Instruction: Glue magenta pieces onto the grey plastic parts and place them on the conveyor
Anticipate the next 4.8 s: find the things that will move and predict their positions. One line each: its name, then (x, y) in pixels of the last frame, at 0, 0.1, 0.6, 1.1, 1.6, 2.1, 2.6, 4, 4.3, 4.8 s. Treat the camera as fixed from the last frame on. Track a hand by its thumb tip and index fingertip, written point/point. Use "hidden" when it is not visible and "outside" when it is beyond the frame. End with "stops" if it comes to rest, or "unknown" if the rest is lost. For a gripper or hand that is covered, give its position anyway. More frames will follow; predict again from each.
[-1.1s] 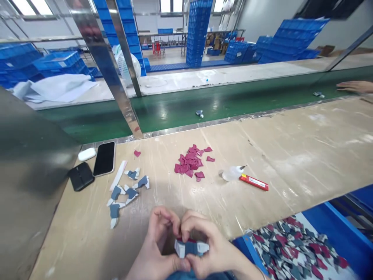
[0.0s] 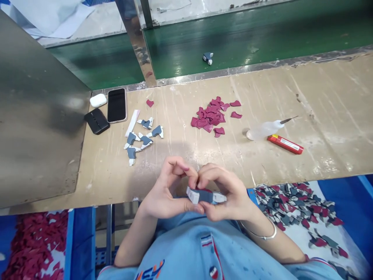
grey plastic part with magenta cover: (205, 197) (204, 192) (201, 163) (198, 162) (298, 153) stops
translucent glue bottle: (265, 130) (265, 130) (265, 130) (265, 130) (265, 130) (265, 130) (265, 130) (217, 148) stops
grey and white plastic part: (208, 58) (208, 58) (208, 58) (208, 58) (208, 58) (208, 44) (208, 28) (182, 161) stops
left hand: (209, 216)/(189, 176) (207, 212)/(188, 172) (207, 181)/(190, 147) (197, 177)/(189, 147) (159, 139)/(162, 132) (184, 67)/(181, 60) (183, 70)/(181, 73) (189, 165)/(180, 146) stops
right hand: (192, 201)/(200, 191) (192, 198)/(204, 182) (196, 171)/(206, 163) (207, 164)/(200, 166) (285, 162)/(285, 159) (273, 151)/(268, 149) (291, 127)/(244, 130) (205, 154)/(206, 147) (203, 153)/(205, 145) (204, 156)/(206, 146)

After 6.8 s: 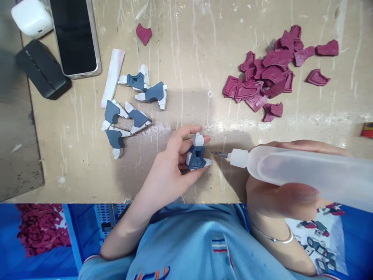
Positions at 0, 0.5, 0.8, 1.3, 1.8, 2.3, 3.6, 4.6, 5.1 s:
translucent glue bottle: (309, 173) (310, 169) (358, 137) outside stops
grey and white plastic part: (197, 155) (195, 156) (189, 155) (189, 159) (197, 153) (195, 152) (200, 159) (214, 159) (218, 164)
magenta plastic piece: (276, 110) (276, 110) (276, 110) (276, 110) (255, 159) (208, 166) (199, 171) (216, 177) (223, 181)
left hand: (209, 167)/(199, 132) (206, 169)/(200, 133) (206, 166)/(196, 135) (214, 176)/(198, 140) (224, 175)/(206, 133) (207, 172)/(203, 130) (241, 199)/(210, 136) (220, 187)/(237, 160) (231, 192)/(229, 178)
right hand: (261, 188)/(268, 151) (267, 171)/(265, 145) outside/(329, 119) (280, 123)/(281, 118) (266, 159)/(266, 167) (218, 177)/(224, 186) (213, 190)/(245, 188) (226, 190)/(227, 169) (248, 207)/(236, 182)

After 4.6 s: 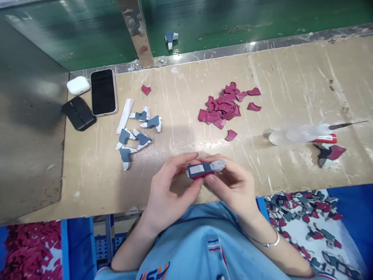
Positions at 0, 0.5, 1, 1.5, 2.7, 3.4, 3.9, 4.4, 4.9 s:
translucent glue bottle: (300, 135) (300, 135) (300, 135) (300, 135) (302, 129) (235, 163) (234, 170) (240, 174) (233, 174)
grey and white plastic part: (205, 169) (208, 172) (211, 174) (211, 190) (310, 149) stops
grey and white plastic part: (153, 122) (153, 122) (153, 122) (153, 122) (182, 158) (184, 165) stops
magenta plastic piece: (201, 176) (207, 179) (207, 174) (207, 182) (313, 148) stops
left hand: (201, 178)/(201, 154) (205, 178)/(202, 168) (205, 180)/(208, 180) (217, 196)/(213, 187) (186, 169)/(187, 143) (195, 174)/(187, 147) (194, 174)/(188, 148) (187, 178)/(188, 148) (188, 179)/(188, 148)
right hand: (202, 177)/(200, 162) (210, 179)/(204, 168) (210, 165)/(208, 177) (220, 196)/(207, 184) (325, 126)/(290, 128) (213, 171)/(215, 154) (213, 180)/(213, 157) (215, 188)/(213, 162) (214, 184)/(209, 162)

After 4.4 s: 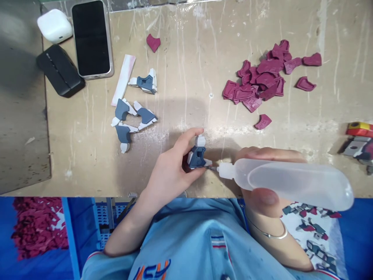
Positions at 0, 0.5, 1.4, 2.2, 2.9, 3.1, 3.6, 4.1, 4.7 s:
translucent glue bottle: (290, 180) (283, 180) (291, 167) outside outside stops
grey and white plastic part: (198, 156) (198, 156) (199, 155) (201, 155) (209, 162) (212, 163) (201, 158) (220, 166) (222, 166)
magenta plastic piece: (263, 122) (263, 122) (263, 122) (263, 122) (250, 150) (222, 160) (206, 159) (206, 161) (202, 160)
left hand: (196, 169)/(202, 132) (197, 169)/(203, 133) (207, 166)/(202, 132) (201, 164)/(196, 132) (209, 168)/(206, 133) (213, 169)/(211, 133) (200, 166)/(203, 133) (217, 173)/(210, 130) (218, 169)/(209, 130)
right hand: (243, 193)/(240, 155) (246, 189)/(237, 156) (255, 175)/(246, 145) outside/(361, 123) (249, 149)/(250, 145) (236, 169)/(223, 174) (213, 172)/(204, 170) (217, 175)/(220, 174) (209, 175)/(223, 171)

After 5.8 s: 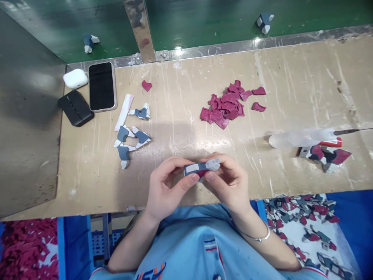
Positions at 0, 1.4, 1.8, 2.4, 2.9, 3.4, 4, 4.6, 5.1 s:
translucent glue bottle: (301, 138) (301, 138) (301, 138) (301, 138) (301, 138) (301, 138) (301, 138) (288, 133) (254, 159)
grey and white plastic part: (200, 167) (207, 194) (168, 187) (143, 172) (177, 182) (210, 196) (293, 155) stops
grey and white plastic part: (265, 23) (265, 23) (265, 23) (180, 47) (169, 99) (169, 99) (169, 99) (167, 94) (183, 166)
magenta plastic piece: (200, 174) (205, 186) (165, 178) (136, 166) (175, 174) (209, 188) (295, 154) stops
left hand: (201, 172)/(198, 169) (209, 201)/(193, 194) (158, 188)/(120, 195) (126, 178)/(94, 185) (162, 192)/(141, 198) (214, 206)/(205, 208) (166, 118)/(164, 112) (181, 110)/(173, 99) (192, 175)/(186, 141)
right hand: (203, 169)/(202, 167) (211, 203)/(205, 187) (223, 55)/(207, 65) (178, 55)/(180, 58) (171, 172)/(148, 167) (227, 191)/(213, 177) (311, 173)/(304, 160) (307, 124)/(289, 131) (252, 166)/(228, 151)

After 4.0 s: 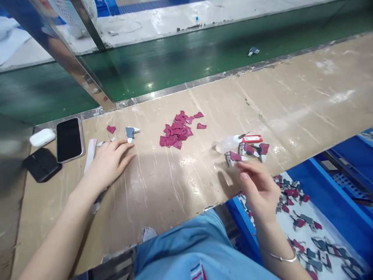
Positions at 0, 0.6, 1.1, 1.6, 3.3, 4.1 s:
translucent glue bottle: (228, 144) (220, 145) (192, 175) hidden hidden (197, 164)
grey and white plastic part: (131, 133) (129, 136) (146, 196) (152, 193) (153, 194) (152, 198)
left hand: (133, 154)/(133, 148) (143, 145)/(136, 137) (158, 201)/(148, 172) (160, 201)/(156, 174) (160, 203)/(156, 171) (161, 204)/(153, 170)
right hand: (243, 172)/(236, 163) (223, 139)/(217, 145) (182, 182)/(177, 173) unknown

